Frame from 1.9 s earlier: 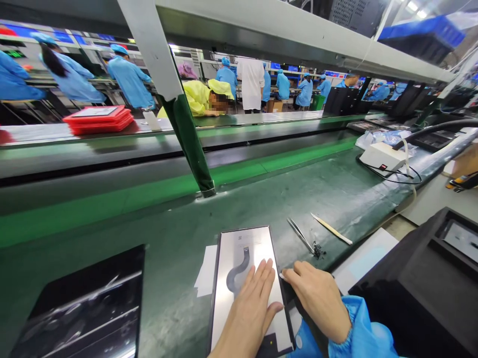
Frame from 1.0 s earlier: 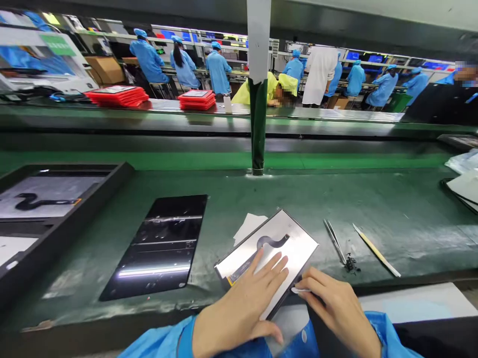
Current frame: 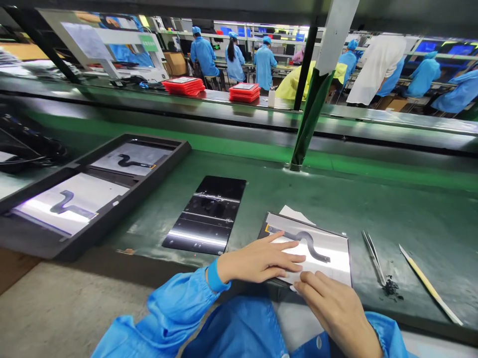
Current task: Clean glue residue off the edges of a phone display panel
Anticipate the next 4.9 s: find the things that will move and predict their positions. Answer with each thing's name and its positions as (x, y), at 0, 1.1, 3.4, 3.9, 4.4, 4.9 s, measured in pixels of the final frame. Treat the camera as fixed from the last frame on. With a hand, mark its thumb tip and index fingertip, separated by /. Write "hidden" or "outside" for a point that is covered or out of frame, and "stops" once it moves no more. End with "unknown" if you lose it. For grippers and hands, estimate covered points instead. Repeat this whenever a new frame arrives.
right hand: (303, 291)/(296, 290) (306, 295)/(290, 287) (316, 297)/(303, 289) (309, 301)/(296, 289) stops

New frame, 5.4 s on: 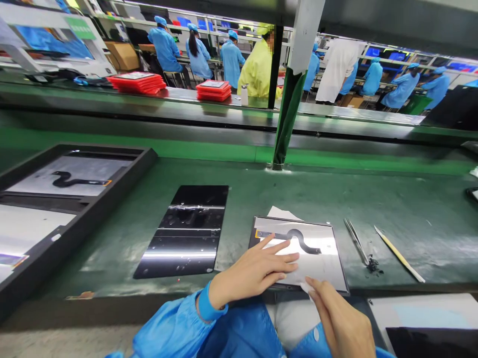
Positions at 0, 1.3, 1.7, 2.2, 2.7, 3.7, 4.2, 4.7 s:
black tool tipped with a white wipe: (308, 289) (300, 294) (299, 294) (298, 290) (299, 293) (300, 293) (298, 292) (305, 292)
right hand: (313, 296)/(302, 282) (307, 292)/(300, 295) (307, 289)/(300, 295) (307, 290)/(301, 296) (307, 290)/(300, 293) (308, 291)/(300, 297) (308, 292)/(301, 300) (311, 292)/(306, 301)

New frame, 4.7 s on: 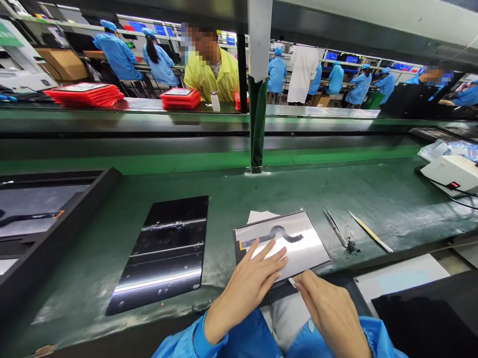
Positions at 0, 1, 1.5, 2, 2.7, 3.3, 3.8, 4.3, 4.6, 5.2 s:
silver-backed display panel with flex cable: (280, 251) (278, 251) (275, 249) (272, 247) (267, 253) (263, 259) (261, 263) (262, 262) (261, 264) (257, 265)
black tool tipped with a white wipe: (295, 284) (341, 246) (345, 197) (352, 199) stops
metal tweezers: (336, 229) (336, 229) (336, 229) (334, 221) (352, 231) (311, 285) (306, 292) stops
right hand: (298, 283)/(296, 292) (342, 242)/(333, 238) (342, 185)/(345, 179) (329, 220)/(331, 223) (347, 216)/(331, 218) (312, 287)/(305, 283) (306, 294)/(301, 293) (308, 293)/(302, 291) (309, 290)/(302, 296) (300, 284)/(306, 299)

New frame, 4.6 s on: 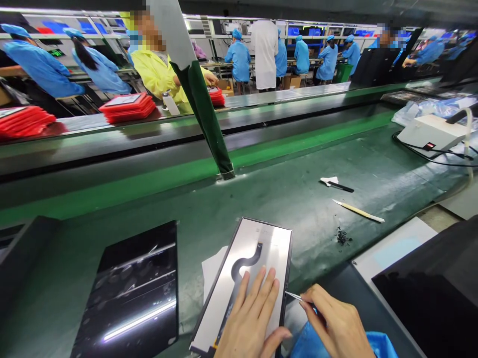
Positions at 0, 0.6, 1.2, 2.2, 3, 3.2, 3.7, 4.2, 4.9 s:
left hand: (287, 324)/(282, 280) (284, 320)/(284, 294) (281, 315)/(287, 286) (278, 318)/(273, 275) (278, 320)/(273, 274) (278, 322)/(272, 275) (281, 323)/(274, 275) stops
right hand: (305, 301)/(300, 309) (294, 301)/(306, 310) (298, 304)/(308, 319) (296, 301)/(306, 318) (298, 297)/(298, 317) (299, 296)/(299, 316) (299, 297)/(296, 315) stops

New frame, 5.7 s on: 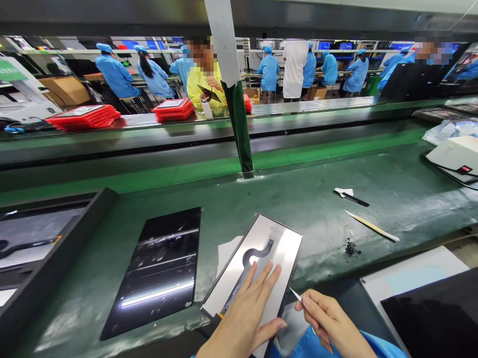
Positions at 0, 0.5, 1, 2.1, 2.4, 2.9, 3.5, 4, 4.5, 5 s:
silver-backed display panel with flex cable: (257, 277) (257, 277) (257, 278) (257, 278) (256, 278) (257, 278) (256, 279) (257, 280) (266, 265) (267, 265)
left hand: (278, 319)/(279, 268) (278, 319)/(279, 268) (281, 319)/(280, 268) (278, 318)/(280, 268) (281, 320)/(280, 269) (277, 320)/(279, 268) (280, 320)/(280, 268) outside/(276, 294) (247, 309)/(275, 285) (261, 320)/(274, 281)

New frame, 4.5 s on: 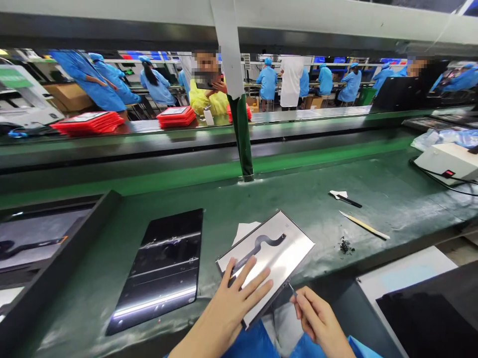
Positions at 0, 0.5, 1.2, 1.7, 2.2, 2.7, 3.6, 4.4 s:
metal tweezers: (298, 300) (297, 300) (300, 304) (300, 304) (303, 304) (307, 299) (317, 296) (324, 286)
left hand: (247, 307)/(274, 281) (261, 316)/(273, 277) (258, 313)/(273, 274) stops
right hand: (297, 293)/(291, 308) (295, 292)/(290, 307) (297, 290)/(287, 308) (298, 289)/(289, 307) (300, 289)/(294, 308) (304, 286)/(298, 305) (312, 279)/(306, 296) (321, 272)/(313, 288)

